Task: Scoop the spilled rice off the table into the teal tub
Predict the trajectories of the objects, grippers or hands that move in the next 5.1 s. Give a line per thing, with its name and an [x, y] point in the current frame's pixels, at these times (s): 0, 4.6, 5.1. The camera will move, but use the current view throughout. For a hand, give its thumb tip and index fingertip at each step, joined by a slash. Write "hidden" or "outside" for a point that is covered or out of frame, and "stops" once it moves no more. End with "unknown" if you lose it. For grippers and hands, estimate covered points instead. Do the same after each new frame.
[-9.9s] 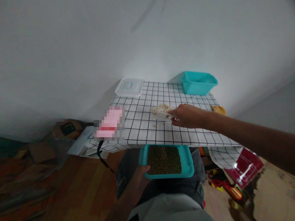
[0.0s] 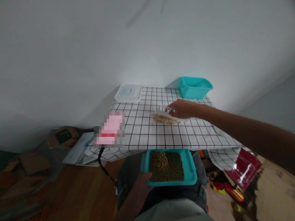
white slotted plastic scraper: [169, 114] [169, 115] [168, 125]
left hand: [150, 172]/[151, 173] [153, 178]/[150, 177] [149, 175]/[147, 174]
right hand: [171, 113]/[169, 113] [172, 114]/[171, 115] [164, 124]/[167, 124]

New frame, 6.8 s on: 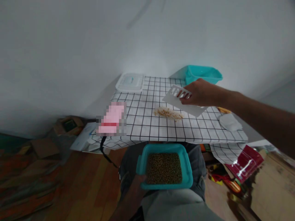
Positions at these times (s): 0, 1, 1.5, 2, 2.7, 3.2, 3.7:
white slotted plastic scraper: [184, 101] [170, 109] [166, 111] [165, 111] [166, 116] stops
teal tub with green beans: [165, 166] [163, 161] [163, 158] [165, 158] [167, 158] [169, 158] hidden
pile of spilled rice: [168, 114] [165, 117] [162, 117] [163, 118] [161, 121] hidden hidden
left hand: [149, 183]/[146, 178] [145, 166]/[146, 166] [145, 161]/[145, 164] unknown
right hand: [183, 100]/[184, 101] [167, 109]/[164, 107] [164, 113]/[162, 109] [163, 115]/[160, 110] [164, 119]/[162, 115] stops

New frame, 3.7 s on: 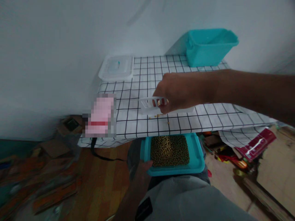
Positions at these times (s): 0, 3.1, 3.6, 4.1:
white slotted plastic scraper: [164, 106] [194, 103] [205, 102] [191, 112]
teal tub with green beans: hidden [172, 152] [177, 152] [179, 151]
right hand: [162, 111]/[159, 104] [195, 104]/[196, 102] [205, 104]/[204, 101] [192, 116]/[192, 113]

